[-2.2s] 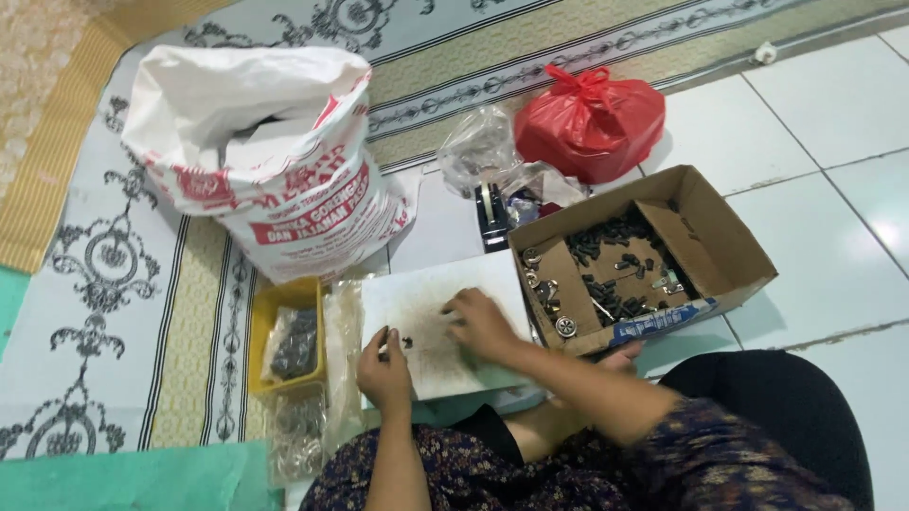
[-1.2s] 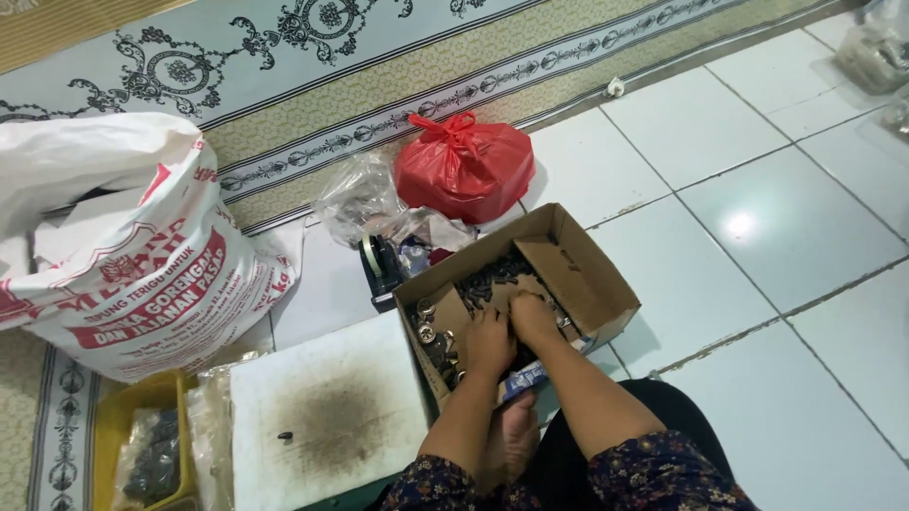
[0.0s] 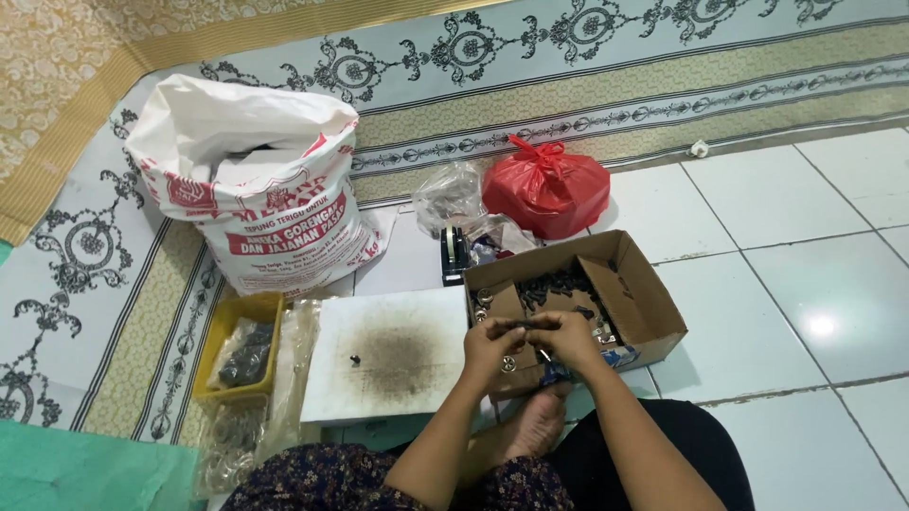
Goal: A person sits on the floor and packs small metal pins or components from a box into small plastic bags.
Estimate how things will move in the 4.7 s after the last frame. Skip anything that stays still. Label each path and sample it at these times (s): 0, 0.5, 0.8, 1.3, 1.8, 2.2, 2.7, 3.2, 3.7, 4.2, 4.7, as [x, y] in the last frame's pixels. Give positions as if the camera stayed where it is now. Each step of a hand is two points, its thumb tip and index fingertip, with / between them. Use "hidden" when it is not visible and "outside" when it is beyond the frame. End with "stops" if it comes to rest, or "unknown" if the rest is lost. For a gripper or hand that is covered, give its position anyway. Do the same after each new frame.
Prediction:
small black cylindrical component: [520, 324] [515, 334] [507, 342] [462, 375] [453, 377] [457, 382] [466, 391] [461, 382] [462, 391] [433, 393] [363, 347]
left hand: [522, 333]/[514, 325] [520, 344]/[513, 328] [514, 341]/[508, 343] [451, 379]/[456, 376] [441, 387]/[445, 380] [450, 387]/[449, 383] [455, 393]/[455, 390] [450, 386]/[449, 383] [449, 395]/[451, 394] [416, 403]/[419, 394] [319, 357]/[319, 342]
right hand: [529, 339]/[532, 325] [525, 336]/[526, 333] [530, 332]/[533, 327] [484, 364]/[484, 351] [457, 382]/[454, 373] [457, 384]/[451, 377] [465, 396]/[464, 382] [460, 388]/[461, 377] [460, 389]/[456, 389] [432, 406]/[425, 396] [355, 359]/[357, 348]

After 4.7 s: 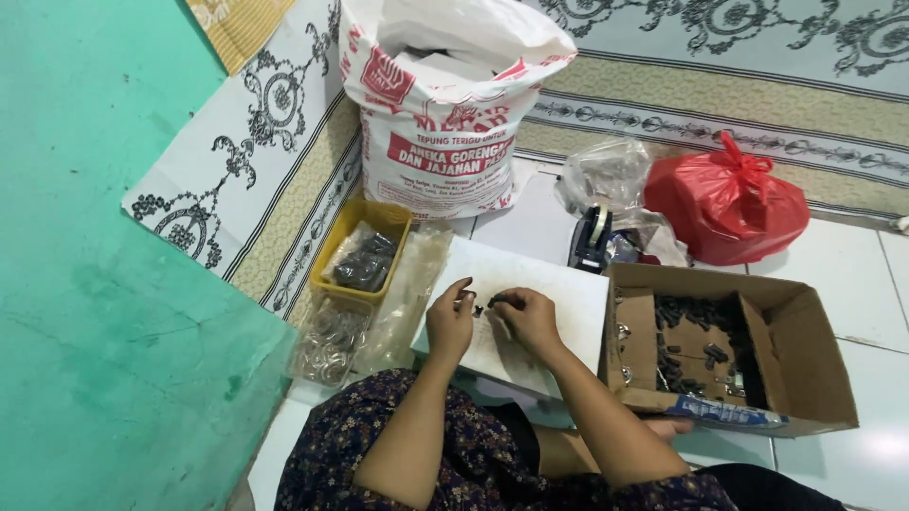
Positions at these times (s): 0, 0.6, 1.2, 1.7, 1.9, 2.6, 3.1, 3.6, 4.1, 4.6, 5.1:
small black cylindrical component: hidden hidden hidden hidden hidden [665, 326] [631, 345] [578, 378] [574, 381] [586, 372] [584, 375]
left hand: [470, 297]/[472, 282] [477, 303]/[474, 290] [648, 344]/[660, 336] [662, 333]/[660, 333] [655, 336]/[652, 333] [675, 320]/[672, 319] [645, 358]/[642, 352] [580, 385]/[581, 377] [578, 377]/[585, 380] stops
right hand: [496, 312]/[498, 301] [502, 316]/[496, 297] [705, 357]/[708, 349] [683, 345]/[677, 346] [680, 347]/[677, 354] [678, 332]/[679, 328] [647, 346]/[644, 341] [596, 378]/[588, 375] [634, 361]/[628, 352] [606, 365]/[606, 367] [603, 380]/[604, 375]

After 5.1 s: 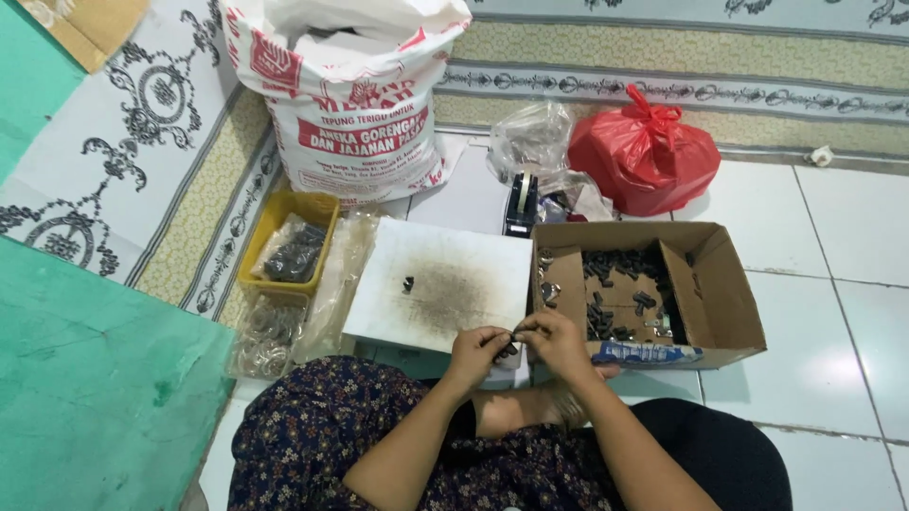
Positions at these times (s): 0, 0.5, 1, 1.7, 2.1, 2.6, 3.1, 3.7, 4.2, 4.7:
small black cylindrical component: [513, 336] [511, 336] [448, 281] [420, 267] stops
left hand: [506, 338]/[509, 338] [503, 337]/[507, 339] [405, 276]/[403, 268] [402, 261]/[405, 253] [424, 270]/[423, 257] [585, 304]/[586, 300] [588, 298]/[582, 294] [590, 304]/[586, 296] [630, 252]/[615, 248] [618, 252]/[615, 245]
right hand: [520, 338]/[520, 332] [515, 341]/[516, 332] [446, 291]/[451, 281] [421, 271]/[417, 260] [537, 291]/[532, 281] [611, 290]/[613, 283] [596, 283]/[585, 256] [600, 297]/[602, 290] [619, 249]/[623, 239] [622, 245]/[628, 243]

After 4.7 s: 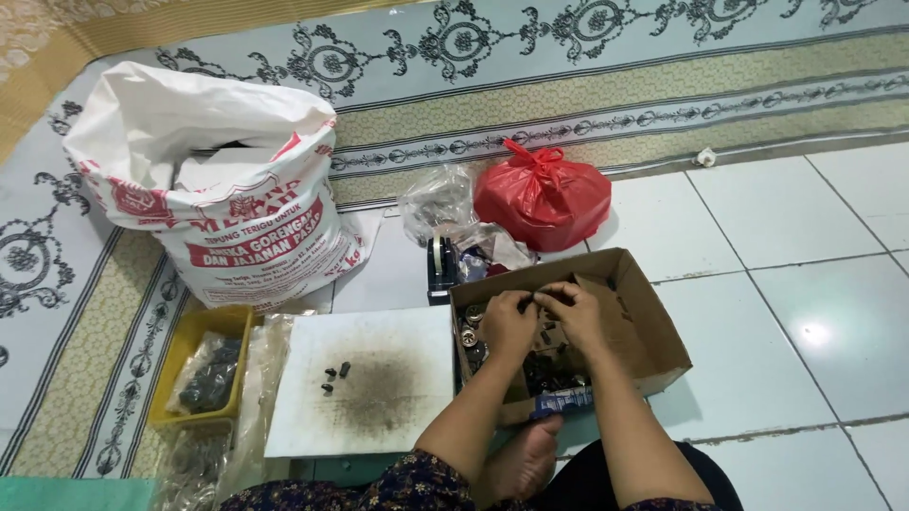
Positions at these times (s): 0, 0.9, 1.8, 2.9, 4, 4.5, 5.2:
small black cylindrical component: [533, 298] [460, 393] [437, 408] [452, 430] [351, 354] [332, 353] [332, 353]
left hand: [532, 305]/[528, 298] [449, 418]/[451, 408] [417, 431]/[425, 423] [427, 452]/[429, 444] [294, 371]/[304, 358] [299, 378]/[290, 364] [538, 349]/[531, 363]
right hand: [537, 294]/[544, 289] [466, 390]/[458, 385] [430, 427]/[424, 419] [440, 447]/[438, 441] [331, 370]/[327, 362] [422, 352]/[414, 339] [565, 337]/[561, 325]

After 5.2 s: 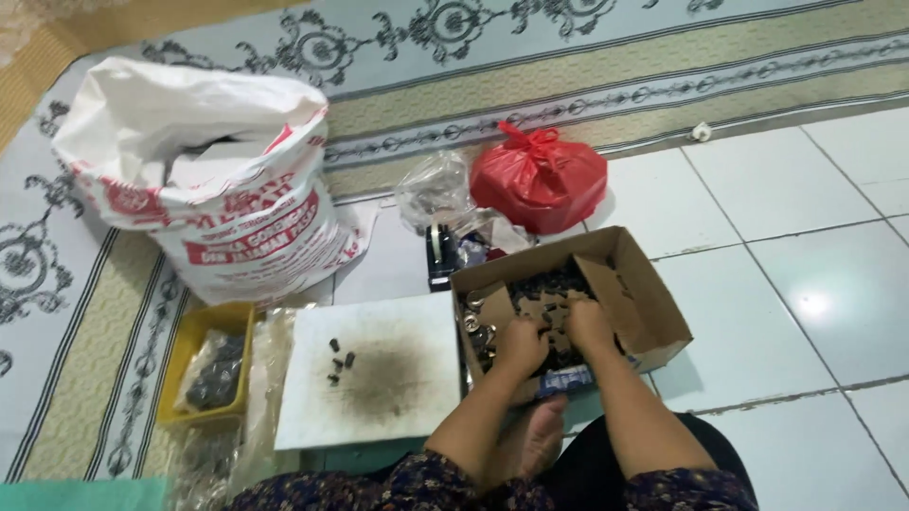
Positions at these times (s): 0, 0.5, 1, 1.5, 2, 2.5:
small black cylindrical component: hidden hidden [515, 327] [502, 356] [463, 409] [449, 402]
left hand: [544, 328]/[537, 343] [553, 333]/[553, 330] [523, 338]/[514, 328] [502, 367]/[499, 363] [467, 419]/[466, 405] [446, 413]/[444, 400]
right hand: [570, 316]/[565, 304] [566, 313]/[562, 317] [519, 326]/[523, 319] [510, 356]/[519, 347] [485, 384]/[483, 378] [455, 405]/[455, 394]

